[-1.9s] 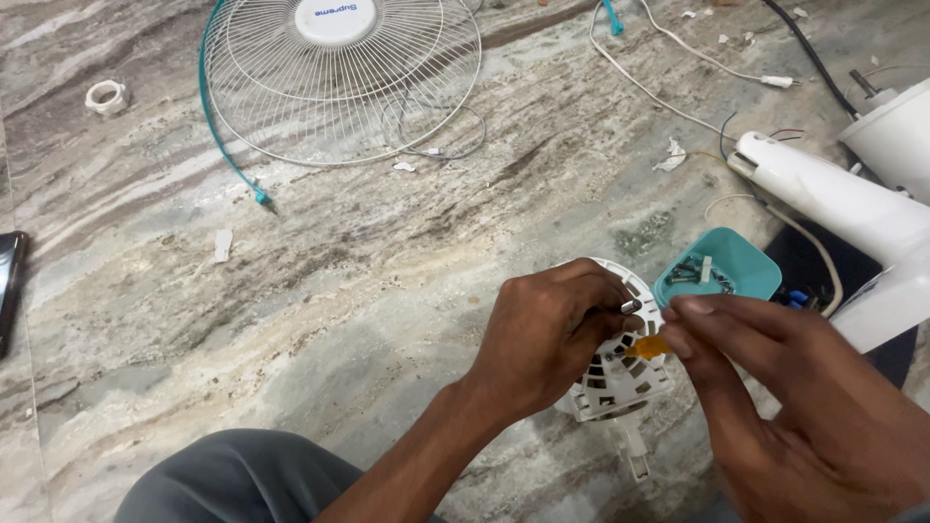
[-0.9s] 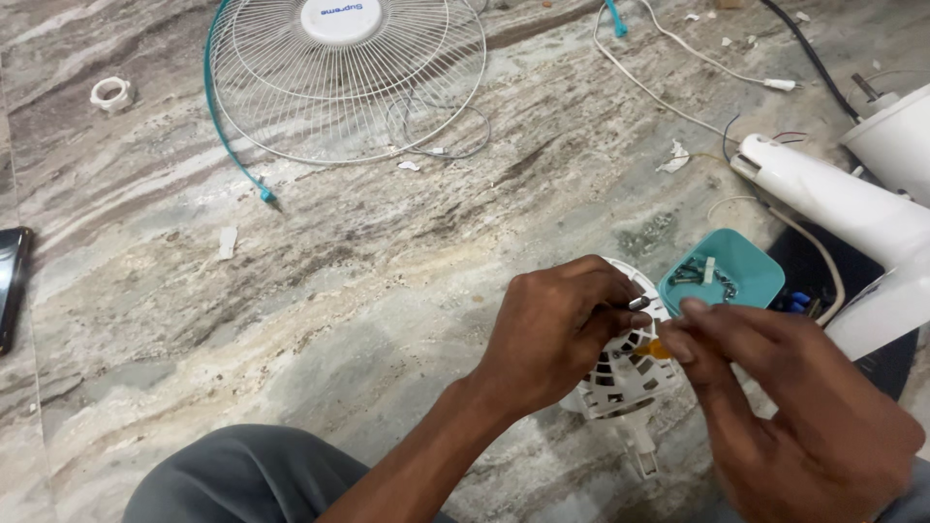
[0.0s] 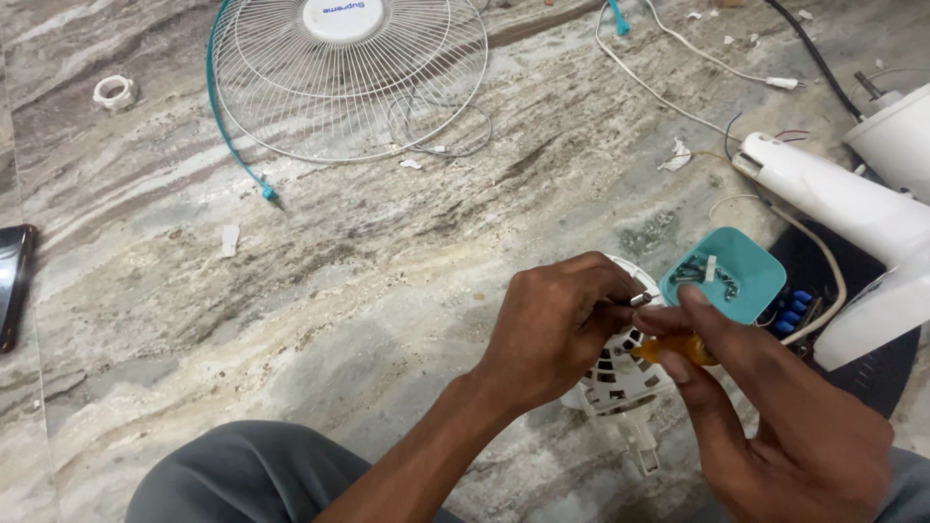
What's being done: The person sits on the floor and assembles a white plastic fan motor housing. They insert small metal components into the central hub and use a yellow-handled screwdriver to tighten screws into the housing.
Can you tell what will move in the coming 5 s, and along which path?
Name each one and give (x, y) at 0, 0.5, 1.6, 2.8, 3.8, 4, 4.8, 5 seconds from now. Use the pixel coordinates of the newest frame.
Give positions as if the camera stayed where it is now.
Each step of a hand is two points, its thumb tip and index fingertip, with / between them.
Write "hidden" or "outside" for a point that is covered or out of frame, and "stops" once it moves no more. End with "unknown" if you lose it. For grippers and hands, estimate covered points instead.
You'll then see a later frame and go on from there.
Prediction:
yellow-handled screwdriver: (661, 350) (677, 338) (670, 336) (664, 331) (665, 339) (664, 334) stops
right hand: (675, 374)/(688, 278) (692, 353)/(715, 277) (686, 355)/(727, 287) (686, 335)/(714, 277) (687, 349)/(703, 279) (687, 352)/(714, 291) (689, 315)/(723, 273) (686, 315)/(735, 271)

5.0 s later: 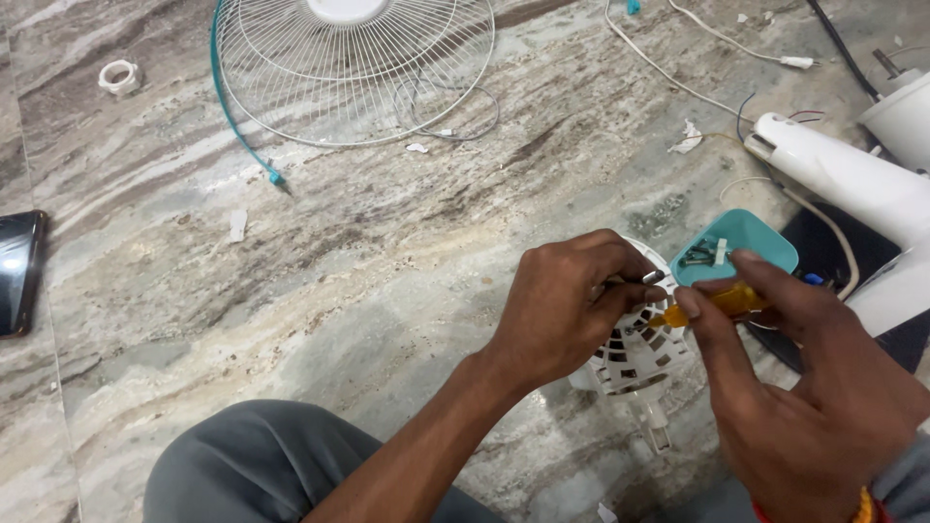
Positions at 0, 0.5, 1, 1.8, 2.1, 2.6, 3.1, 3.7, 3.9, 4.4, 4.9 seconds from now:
yellow-handled screwdriver: (680, 314) (673, 320) (681, 322) (683, 317) (676, 335) (684, 322) (718, 331) (681, 348) (658, 359) (645, 337) (645, 337)
white fan motor housing: (631, 325) (631, 325) (630, 323) (628, 326) (627, 326) (615, 328) (625, 323) (614, 310) (611, 305) (608, 291) (599, 290)
teal plastic container: (734, 257) (734, 257) (734, 257) (734, 257) (734, 257) (734, 257) (734, 257) (734, 257) (734, 257) (734, 257) (715, 263)
left hand: (650, 297)/(646, 285) (647, 295)/(646, 283) (652, 296)/(647, 283) (640, 308)/(645, 291) (641, 309)/(645, 293) (645, 313)/(652, 301) (657, 307)/(655, 295) (641, 294)/(639, 280) (640, 295)/(642, 274) (638, 274)/(639, 256) (636, 274)/(630, 264)
right hand: (697, 298)/(748, 252) (685, 311)/(727, 269) (696, 319)/(722, 262) (700, 334)/(734, 269) (696, 337)/(740, 287) (707, 327)/(751, 261) (727, 312)/(763, 304) (666, 324)/(671, 290) (638, 334)/(654, 304) (652, 322)/(661, 304) (736, 248)/(736, 235)

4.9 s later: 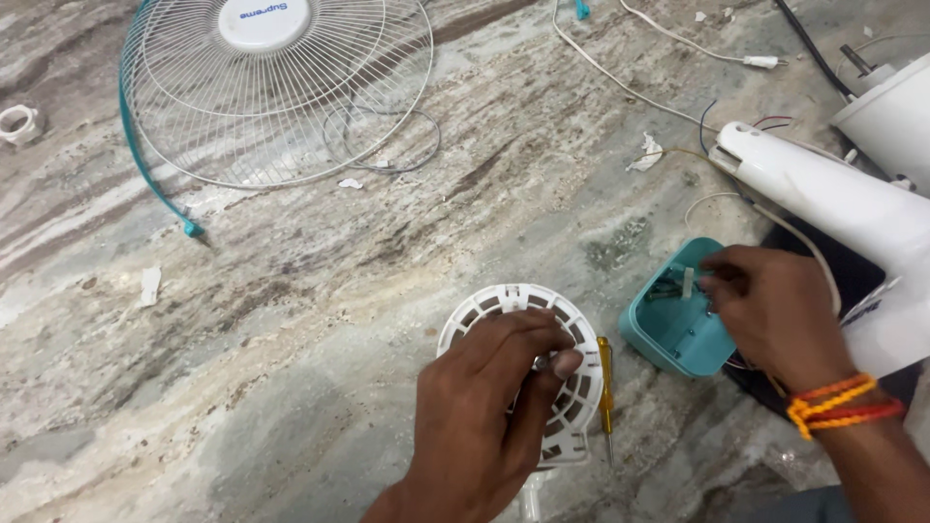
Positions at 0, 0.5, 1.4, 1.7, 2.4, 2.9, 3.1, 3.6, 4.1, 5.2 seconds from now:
white fan motor housing: (523, 381) (520, 370) (513, 373) (518, 378) (527, 381) (534, 376) (540, 372) (534, 388) (542, 393) (556, 387)
teal plastic container: (682, 308) (688, 301) (699, 308) (697, 318) (705, 315) stops
small metal screw: hidden hidden hidden hidden hidden (604, 344) (601, 364) hidden hidden hidden
left hand: (567, 359)/(560, 346) (555, 363)/(552, 353) (544, 382)/(539, 374) (545, 372)/(543, 370) (559, 375)/(558, 359) (546, 375)/(541, 371) (564, 399)/(550, 392) (545, 438)/(568, 435) (546, 441)/(573, 442) (569, 426)/(574, 415)
right hand: (708, 282)/(708, 266) (664, 301)/(660, 291) (701, 359)/(696, 353) (688, 351)/(675, 351) (675, 348)/(680, 344) (625, 360)/(615, 338) (625, 386)/(612, 356) (632, 434)/(607, 401) (640, 448)/(608, 428) (591, 400)/(608, 364)

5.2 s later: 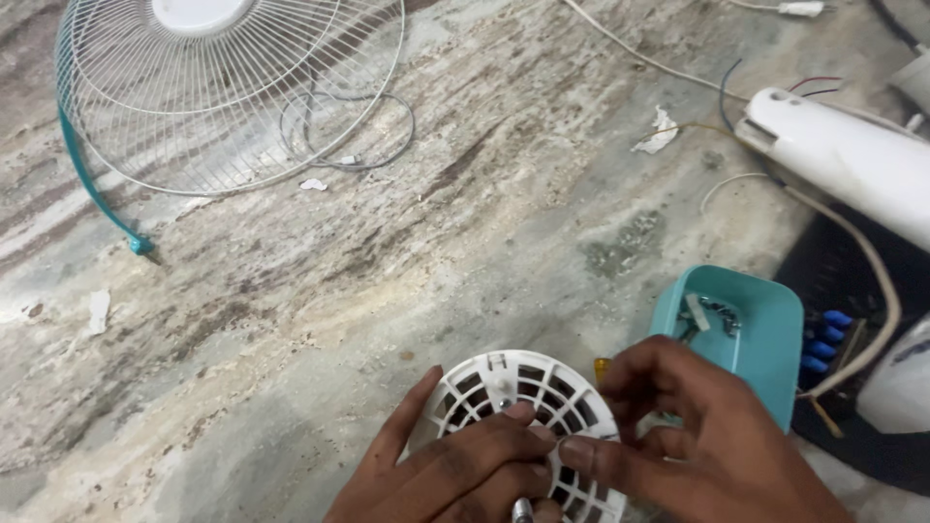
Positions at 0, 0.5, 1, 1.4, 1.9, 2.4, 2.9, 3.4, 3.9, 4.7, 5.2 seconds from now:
yellow-handled screwdriver: (602, 372) (602, 372) (602, 372) (619, 418) hidden hidden hidden hidden hidden hidden hidden
white fan motor housing: (523, 446) (521, 443) (511, 454) (521, 472) (522, 486) (517, 493) (519, 488) (524, 477) (527, 467) (529, 462) (529, 453)
teal plastic container: (728, 343) (728, 343) (700, 328) (710, 335) stops
small metal screw: hidden (562, 438) (555, 433) (561, 445) (569, 464) hidden hidden hidden hidden hidden hidden
left hand: (537, 498)/(541, 485) (557, 480)/(536, 469) (538, 466)/(536, 453) (538, 480)/(535, 460) (547, 482)/(541, 452) (547, 479)/(539, 461) (549, 474)/(546, 448) (552, 456)/(553, 431) (556, 452)/(553, 422) (560, 449)/(557, 428) (563, 440)/(563, 420)
right hand: (578, 446)/(603, 396) (636, 388)/(633, 391) (613, 428)/(620, 409) (602, 398)/(617, 380) (726, 465)/(854, 347) (671, 476)/(783, 370) (648, 479)/(708, 365) (672, 459)/(679, 376) (694, 423)/(715, 352) (641, 430)/(646, 353) (679, 395)/(736, 332)

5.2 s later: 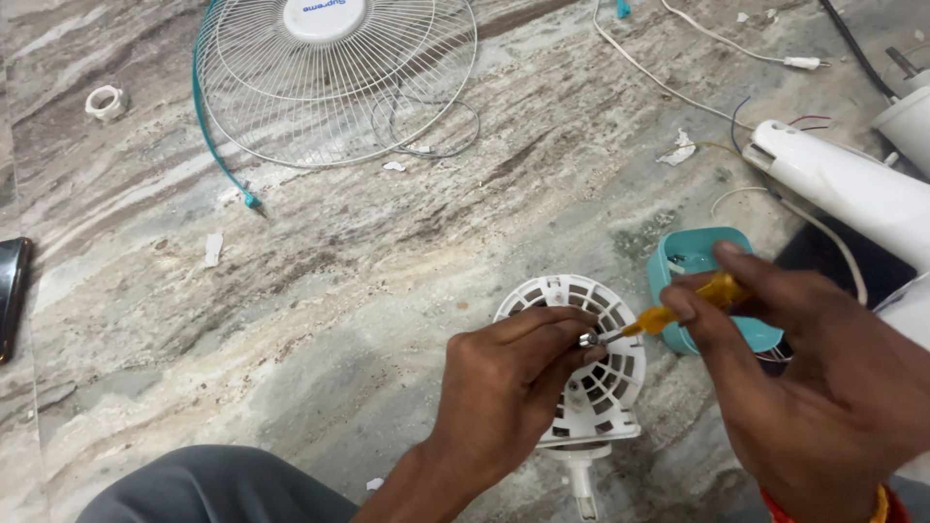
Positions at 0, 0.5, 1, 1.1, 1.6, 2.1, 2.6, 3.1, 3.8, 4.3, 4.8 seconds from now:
yellow-handled screwdriver: (661, 315) (649, 321) (652, 324) (648, 324) (647, 319) (645, 330) (649, 326) (663, 335) (636, 332) (638, 328) (646, 335)
right hand: (689, 290)/(728, 242) (659, 344)/(672, 270) (659, 318)/(681, 239) (660, 316)/(686, 243) (669, 317)/(690, 255) (667, 329)/(681, 258) (660, 315)/(686, 261) (672, 313)/(704, 268) (661, 327)/(663, 262) (663, 336)/(662, 261) (674, 332)/(673, 258)

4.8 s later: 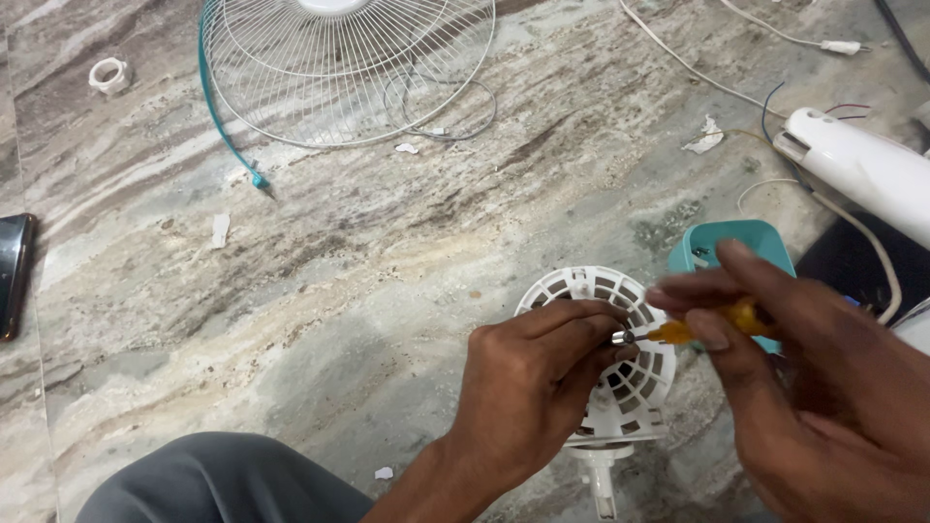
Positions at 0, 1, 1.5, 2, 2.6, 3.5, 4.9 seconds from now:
right hand: (709, 329)/(713, 249) (710, 328)/(725, 259) (701, 343)/(715, 263) (702, 329)/(708, 267) (728, 314)/(734, 250) (709, 352)/(726, 290) (727, 331)/(739, 280)

